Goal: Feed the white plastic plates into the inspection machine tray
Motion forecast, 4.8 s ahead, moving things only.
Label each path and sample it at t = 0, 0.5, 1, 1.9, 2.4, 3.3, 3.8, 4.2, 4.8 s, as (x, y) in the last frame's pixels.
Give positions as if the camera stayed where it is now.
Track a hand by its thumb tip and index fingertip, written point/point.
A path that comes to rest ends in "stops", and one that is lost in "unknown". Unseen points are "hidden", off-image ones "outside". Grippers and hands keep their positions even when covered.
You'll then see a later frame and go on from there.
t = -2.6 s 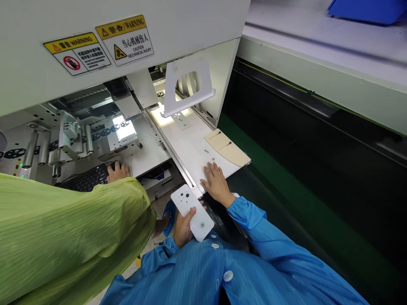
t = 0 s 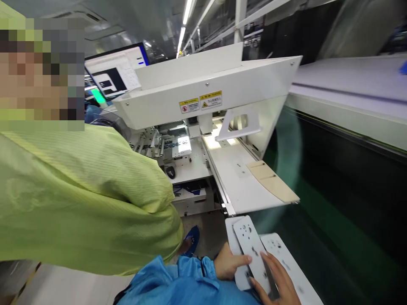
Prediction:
white plastic plate: (253, 252) (253, 232) (262, 237) (261, 222) (253, 191) (251, 187) stops
stack of white plastic plates: (237, 250) (237, 229) (247, 235) (230, 242) (221, 234) (222, 230) (222, 228) (223, 229) (227, 231)
left hand: (253, 260)/(253, 244) (251, 241)/(251, 229) (260, 241)/(260, 231) (238, 241)/(240, 238) (228, 232)/(230, 231) (228, 229)/(229, 226) (228, 228)/(230, 226) (229, 228)/(230, 226) (225, 226)/(233, 226)

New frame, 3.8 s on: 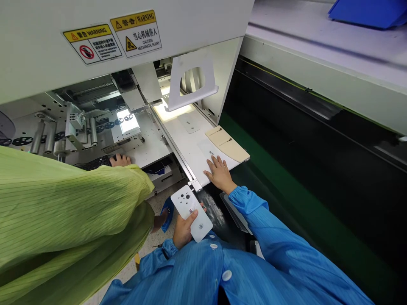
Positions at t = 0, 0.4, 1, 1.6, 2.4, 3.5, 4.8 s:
stack of white plastic plates: (191, 213) (192, 213) (196, 213) (214, 226) (248, 220) stops
stack of white plastic plates: (296, 266) (296, 266) (296, 266) (296, 266) (296, 266) (291, 271) outside
translucent plastic sleeves: hidden hidden hidden hidden hidden (286, 267) outside
left hand: (197, 210)/(198, 203) (198, 209)/(199, 203) (194, 208)/(201, 202) (216, 226)/(216, 213) (235, 246)/(229, 230) (246, 274)/(239, 255) outside
right hand: (204, 171)/(208, 160) (204, 171)/(208, 160) (213, 204)/(209, 195) (220, 247)/(224, 219) (246, 240)/(252, 221) (287, 268)/(277, 251) outside

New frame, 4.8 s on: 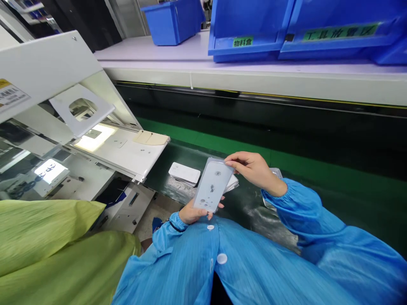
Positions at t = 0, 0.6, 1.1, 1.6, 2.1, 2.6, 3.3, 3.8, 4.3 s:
stack of white plastic plates: (213, 185) (217, 196) (220, 198) (219, 198) (221, 197) (222, 197) (223, 193) (231, 191) (241, 197)
translucent plastic sleeves: (214, 180) (218, 189) (223, 187) (221, 187) (229, 182) (238, 164) (385, 281) outside hidden
left hand: (207, 212)/(219, 197) (183, 201)/(226, 188) (194, 225)/(230, 197) (200, 221)/(231, 195) (204, 212)/(232, 199) (203, 217)/(231, 194) (208, 205)/(231, 194) (229, 208)/(241, 200) (238, 215)/(245, 209)
right hand: (226, 162)/(224, 164) (235, 174)/(229, 181) (245, 166)/(237, 170) (244, 170)/(237, 176) (247, 156)/(245, 157) (247, 160)/(244, 154) unknown

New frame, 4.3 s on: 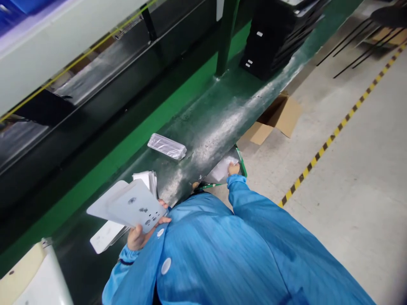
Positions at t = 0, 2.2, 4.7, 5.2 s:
stack of white plastic plates: (130, 206) (151, 197) hidden (99, 304)
left hand: (138, 224)/(150, 200) (151, 211)/(166, 194) unknown

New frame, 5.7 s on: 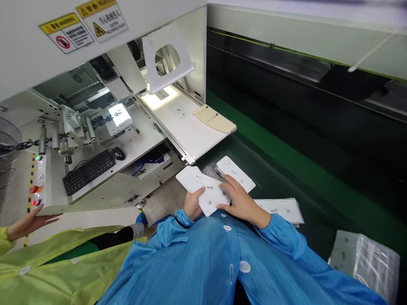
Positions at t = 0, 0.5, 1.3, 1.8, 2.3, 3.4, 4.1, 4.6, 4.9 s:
stack of white plastic plates: (205, 189) (189, 171) (184, 162) (186, 162) hidden (208, 174) (218, 184) (220, 189) (218, 191)
white plastic plate: hidden (197, 164) (194, 121) (194, 119) (194, 119) (186, 117) stops
left hand: (205, 187)/(201, 179) (194, 166)/(190, 161) (187, 155)/(192, 154) (190, 156)/(194, 154) unknown
right hand: (217, 203)/(218, 186) (211, 170)/(213, 168) (196, 146)/(197, 137) (191, 144)/(195, 134) (190, 143)/(196, 132) (200, 159)/(201, 151) (223, 205)/(226, 188) (225, 210)/(228, 192) (229, 200)/(232, 187)

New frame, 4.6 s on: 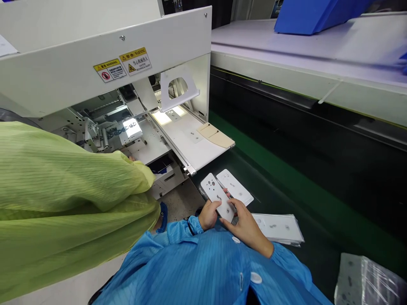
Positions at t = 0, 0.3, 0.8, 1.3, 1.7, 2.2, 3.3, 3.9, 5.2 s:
stack of white plastic plates: (218, 197) (216, 199) (220, 200) (222, 200) (220, 201) (219, 200) (211, 197) (209, 195) (186, 177)
white plastic plate: hidden hidden (226, 197) (228, 198) (227, 198) (226, 197) (225, 195) (224, 192) (200, 142)
left hand: (223, 201)/(225, 189) (220, 198)/(221, 187) (225, 201)/(222, 188) (225, 201)/(223, 189) (224, 202)/(222, 188) (224, 201)/(222, 187) (219, 196)/(217, 184) (217, 193)/(215, 182) (189, 174)/(191, 171)
right hand: (223, 218)/(226, 201) (226, 208)/(230, 196) (232, 207)/(234, 203) (235, 206)/(235, 204) (235, 206)/(235, 204) (234, 206)/(236, 194) (223, 210)/(228, 193) (222, 207)/(226, 192) (200, 151)/(204, 144)

